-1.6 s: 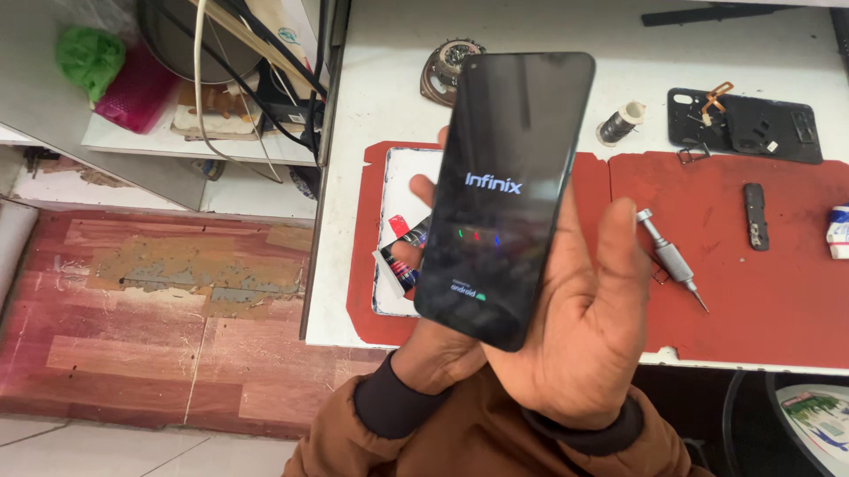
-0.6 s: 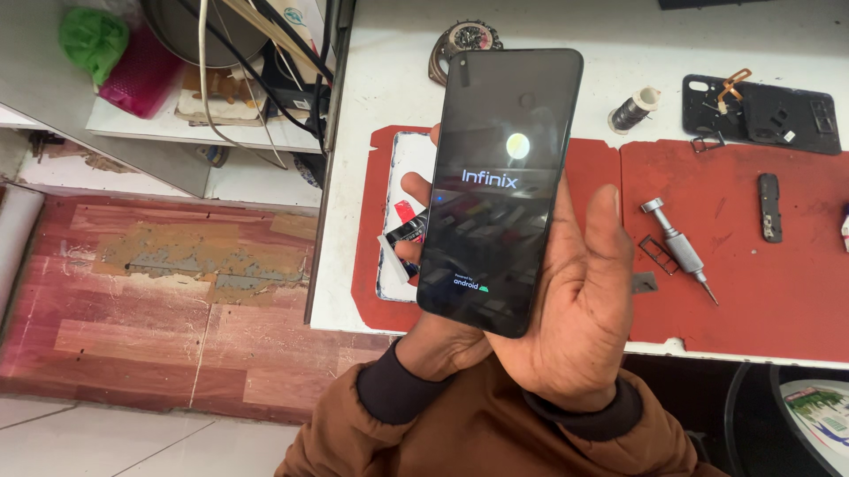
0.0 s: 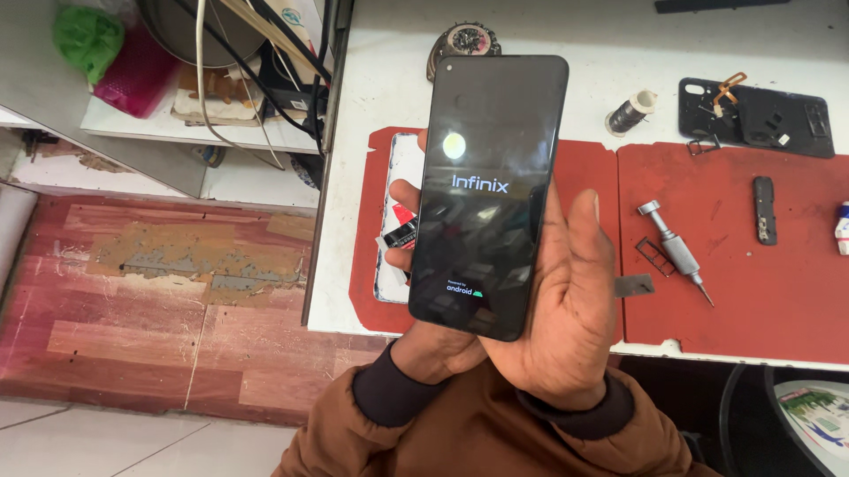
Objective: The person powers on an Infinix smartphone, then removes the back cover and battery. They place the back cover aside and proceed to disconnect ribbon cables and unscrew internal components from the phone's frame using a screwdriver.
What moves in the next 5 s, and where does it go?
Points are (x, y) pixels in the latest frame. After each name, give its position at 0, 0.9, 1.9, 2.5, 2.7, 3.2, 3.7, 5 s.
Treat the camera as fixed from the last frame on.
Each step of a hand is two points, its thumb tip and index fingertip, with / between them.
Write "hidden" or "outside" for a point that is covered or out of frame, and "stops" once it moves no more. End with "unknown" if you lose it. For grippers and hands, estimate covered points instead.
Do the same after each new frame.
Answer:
black Infinix smartphone: (487, 195) (477, 187) (483, 173) (474, 173) (472, 172) (473, 172) (475, 172) (551, 172)
left hand: (492, 253)/(507, 203) (470, 231)/(496, 192) (504, 254)/(522, 222) (485, 245)/(513, 233) (481, 243)/(510, 229) (482, 240)/(514, 226) (472, 236)/(512, 221) (460, 213)/(522, 208)
right hand: (604, 189)/(490, 129) (581, 181)/(479, 130) (574, 179)/(488, 115) (571, 170)/(482, 114) (583, 171)/(484, 109) (589, 177)/(482, 111) (565, 170)/(469, 117) (641, 182)/(540, 124)

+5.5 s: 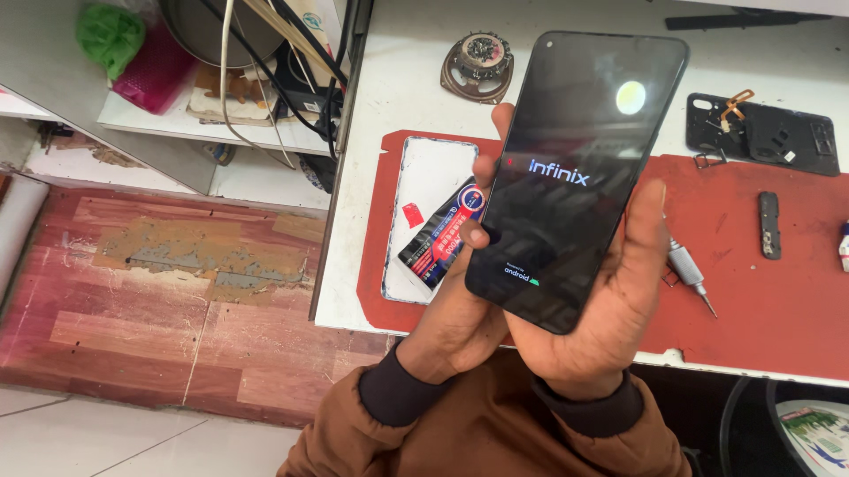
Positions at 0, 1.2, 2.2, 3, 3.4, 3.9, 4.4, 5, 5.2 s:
black Infinix smartphone: (574, 180) (588, 193) (565, 200) (567, 193) (553, 197) stops
left hand: (478, 220)/(539, 208) (490, 225)/(524, 209) (510, 237)/(515, 226) (492, 248)/(467, 222) (484, 235)/(462, 220) (467, 230)/(459, 201) (468, 236)/(471, 209) (472, 247)/(471, 202) (487, 252)/(475, 218)
right hand: (657, 196)/(565, 131) (545, 249)/(604, 134) (532, 249)/(584, 133) (668, 195)/(590, 168) (656, 192)/(571, 164) (649, 191)/(568, 178) (646, 191)/(562, 175) (639, 192)/(581, 180) (638, 196)/(587, 181)

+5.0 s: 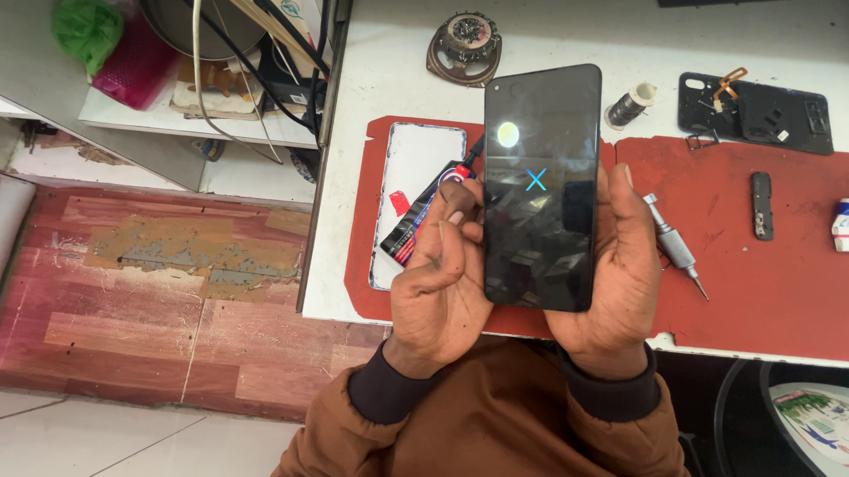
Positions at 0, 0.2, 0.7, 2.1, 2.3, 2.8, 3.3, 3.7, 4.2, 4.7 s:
black Infinix smartphone: (541, 188) (540, 188) (545, 189) (539, 194) (541, 192) (535, 191) (531, 197) (545, 193) (538, 190) (523, 198)
left hand: (463, 238)/(461, 192) (478, 242)/(465, 208) (474, 236)/(464, 187) (439, 213)/(458, 230) (455, 235)/(467, 244) (477, 215)/(480, 252) (519, 219)/(515, 152) (503, 210)/(522, 158) (473, 202)/(468, 135) (458, 192)/(480, 145)
right hand: (631, 176)/(572, 165) (630, 181)/(578, 166) (628, 177)/(573, 164) (619, 182)/(571, 172) (619, 182)/(571, 171) (606, 178)/(541, 163) (593, 182)/(548, 157) (620, 178)/(572, 164) (605, 184)/(563, 162) (596, 202)/(550, 145)

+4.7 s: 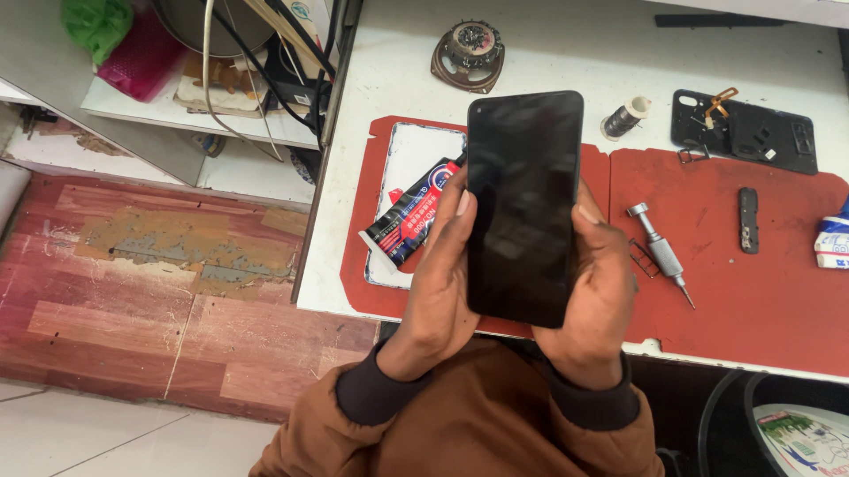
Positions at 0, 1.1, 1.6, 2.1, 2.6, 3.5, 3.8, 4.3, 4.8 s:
black Infinix smartphone: (523, 208) (485, 228) (491, 236) (491, 237) (487, 233) (481, 225) (438, 227) (434, 238) (454, 240)
left hand: (461, 199)/(484, 155) (420, 186)/(518, 191) (428, 186)/(528, 201) (421, 188)/(532, 201) (417, 186)/(534, 204) (456, 192)/(498, 208) (410, 194)/(470, 242) (414, 203)/(469, 257) (434, 231)/(492, 249)
right hand: (592, 216)/(551, 159) (639, 223)/(582, 154) (625, 219)/(567, 157) (619, 217)/(567, 161) (591, 215)/(563, 160) (613, 218)/(571, 158) (598, 220)/(566, 158) (512, 252)/(548, 164) (491, 255)/(544, 153)

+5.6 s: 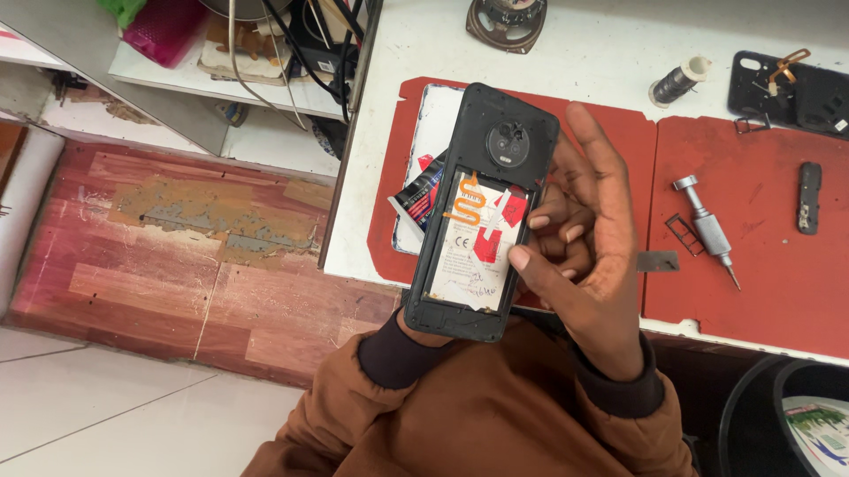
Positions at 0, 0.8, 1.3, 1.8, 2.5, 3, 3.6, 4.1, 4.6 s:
left hand: (472, 225)/(504, 209) (462, 223)/(498, 216) (463, 222)/(499, 215) (464, 222)/(502, 213) (465, 219)/(503, 211) (464, 218)/(503, 210) (462, 217)/(500, 207) (471, 214)/(512, 214) (499, 200)/(555, 220)
right hand: (514, 247)/(587, 123) (518, 246)/(588, 119) (518, 242)/(619, 113) (524, 245)/(615, 118) (522, 247)/(610, 119) (523, 246)/(607, 125) (522, 246)/(605, 117) (522, 241)/(605, 117) (518, 240)/(583, 124)

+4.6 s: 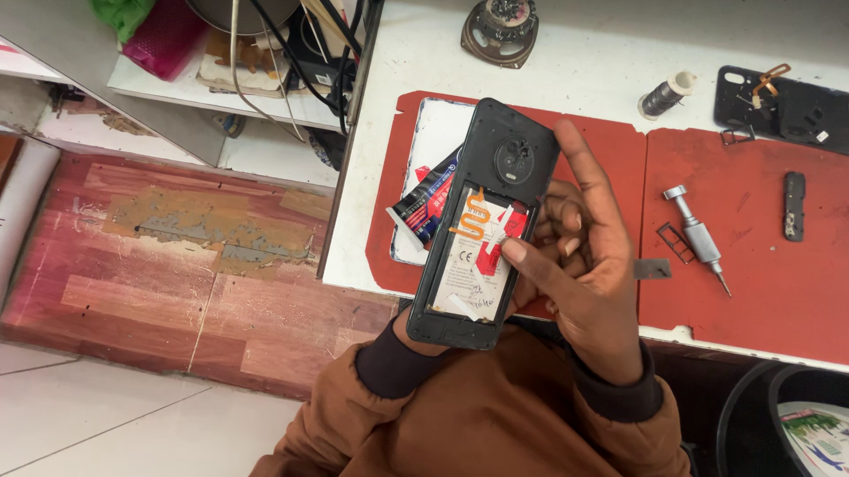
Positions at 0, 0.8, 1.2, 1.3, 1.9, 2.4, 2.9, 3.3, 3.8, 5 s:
left hand: (492, 208)/(546, 228) (421, 161)/(548, 181) (427, 165)/(532, 192) (426, 165)/(535, 189) (429, 161)/(545, 185) (430, 161)/(543, 203) (437, 163)/(538, 184) (435, 166)/(526, 165) (436, 167)/(528, 164) (454, 189)/(537, 178)
right hand: (511, 246)/(572, 135) (509, 249)/(570, 136) (524, 236)/(569, 133) (524, 236)/(568, 134) (522, 236)/(569, 135) (523, 235)/(569, 135) (521, 231)/(566, 140) (494, 249)/(497, 208) (492, 251)/(498, 218) (496, 258)/(514, 216)

